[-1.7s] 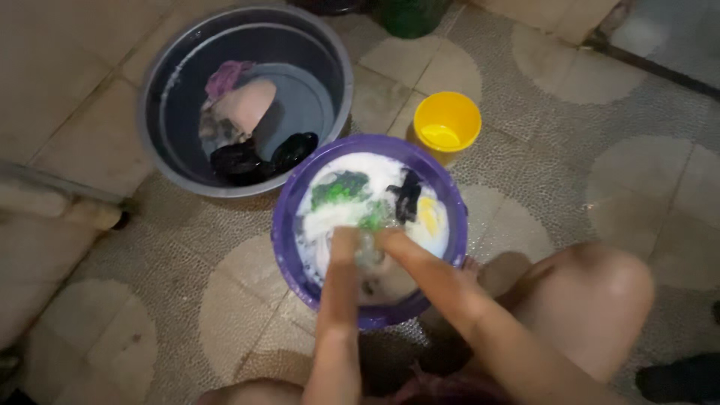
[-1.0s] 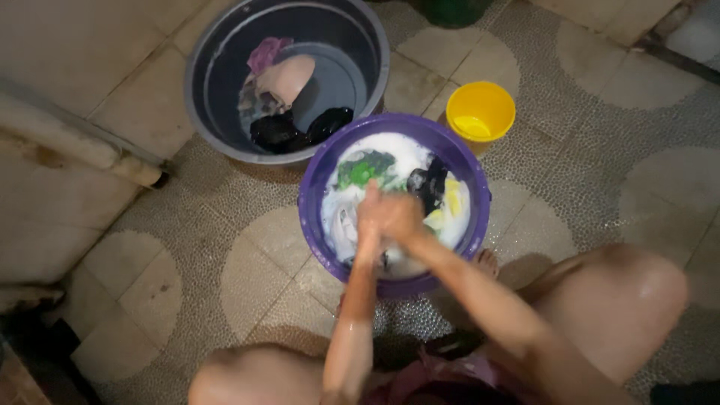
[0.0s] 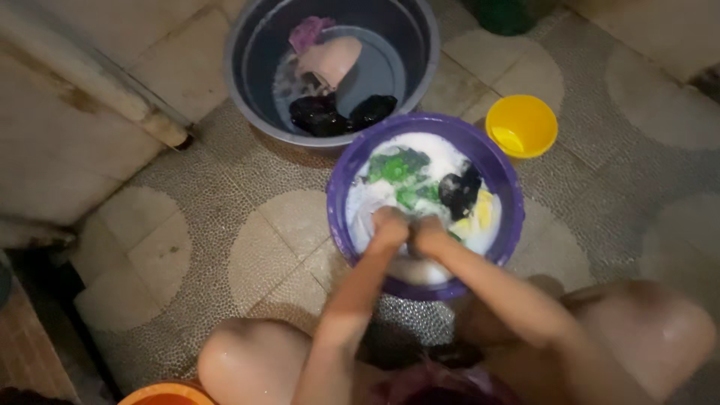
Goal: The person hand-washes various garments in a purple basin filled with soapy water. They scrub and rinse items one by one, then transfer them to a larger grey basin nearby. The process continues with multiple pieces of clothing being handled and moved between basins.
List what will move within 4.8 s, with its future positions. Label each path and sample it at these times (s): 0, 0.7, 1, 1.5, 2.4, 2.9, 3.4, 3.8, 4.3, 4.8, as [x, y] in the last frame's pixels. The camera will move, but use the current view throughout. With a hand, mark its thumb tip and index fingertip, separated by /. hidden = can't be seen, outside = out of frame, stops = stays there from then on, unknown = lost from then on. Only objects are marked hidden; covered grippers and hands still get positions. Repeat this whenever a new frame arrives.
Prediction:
pale greyish-white garment: [374, 211] [423, 225] [379, 227] [373, 229] [405, 236] [414, 216] [410, 216] [416, 137] [424, 201] [437, 196]
left hand: [408, 234]/[393, 227] [409, 219]/[410, 213] [420, 200]/[426, 197] [410, 197]/[419, 199] [404, 213]/[388, 199] [410, 172]/[419, 174] [404, 171]/[414, 174] [350, 48]/[409, 43] [405, 170]/[400, 145] [403, 206]/[404, 192]
right hand: [417, 247]/[420, 242] [436, 215]/[430, 216] [415, 208]/[417, 221] [410, 212]/[417, 225] [416, 242]/[421, 241] [419, 208]/[417, 207] [423, 158]/[424, 176] [406, 224]/[412, 197] [460, 190]/[448, 193] [466, 202]/[463, 168]

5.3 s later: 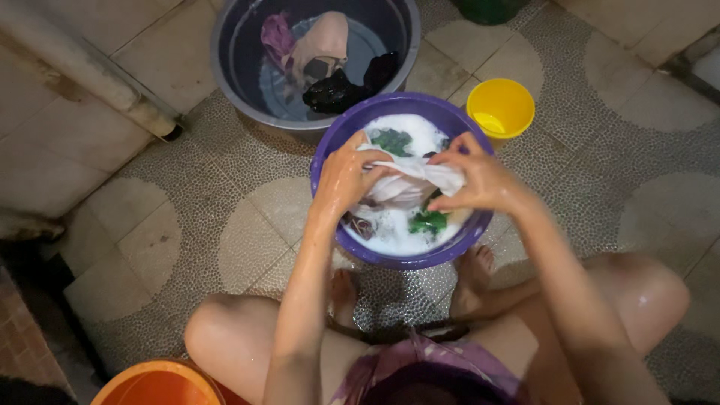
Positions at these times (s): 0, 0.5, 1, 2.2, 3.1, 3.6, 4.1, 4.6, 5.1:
pale greyish-white garment: [405, 180] [401, 178] [364, 178] [363, 177] [366, 173] [390, 186] [362, 174] [364, 183] [366, 170]
left hand: [394, 171]/[390, 160] [381, 152]/[380, 153] [386, 201]/[378, 192] [389, 169]/[394, 182] [395, 196]/[387, 187] [386, 183]/[388, 177] [397, 163]/[406, 166] [392, 170]/[402, 176] [398, 211]/[385, 203]
right hand: [437, 197]/[435, 169] [433, 170]/[433, 166] [395, 218]/[403, 214] [396, 163]/[399, 181] [400, 209]/[404, 206] [415, 172]/[410, 172] [388, 175]/[392, 183] [394, 153]/[399, 172] [397, 225]/[404, 219]

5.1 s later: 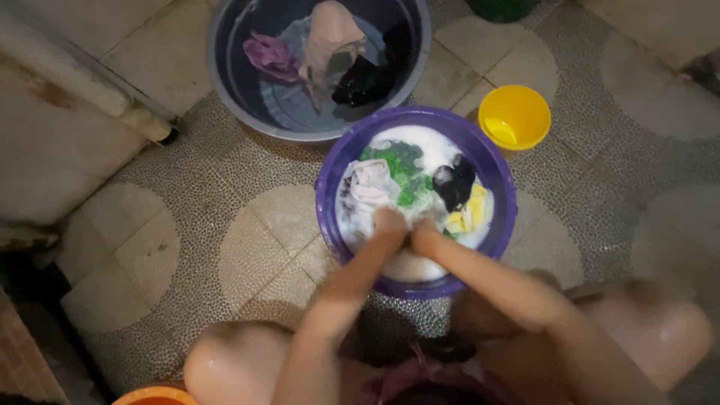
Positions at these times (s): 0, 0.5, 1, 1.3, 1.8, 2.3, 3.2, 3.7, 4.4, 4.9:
pale greyish-white garment: [375, 189] [374, 195] [372, 207] [375, 198] [386, 210] [374, 193] [370, 208] [367, 203] [373, 195] [396, 215]
left hand: [408, 232]/[394, 223] [408, 218]/[397, 214] [410, 200]/[413, 192] [406, 196]/[413, 198] [417, 211]/[402, 208] [413, 220]/[396, 214] [407, 196]/[416, 199] [401, 188]/[410, 198] [400, 221]/[390, 214] [397, 210]/[396, 201]
right hand: [407, 250]/[414, 243] [402, 223]/[407, 218] [399, 216]/[401, 219] [396, 219]/[402, 230] [413, 199]/[422, 206] [404, 219]/[410, 209] [400, 199]/[405, 202] [402, 199]/[409, 212] [406, 222]/[412, 214] [420, 201]/[420, 199]

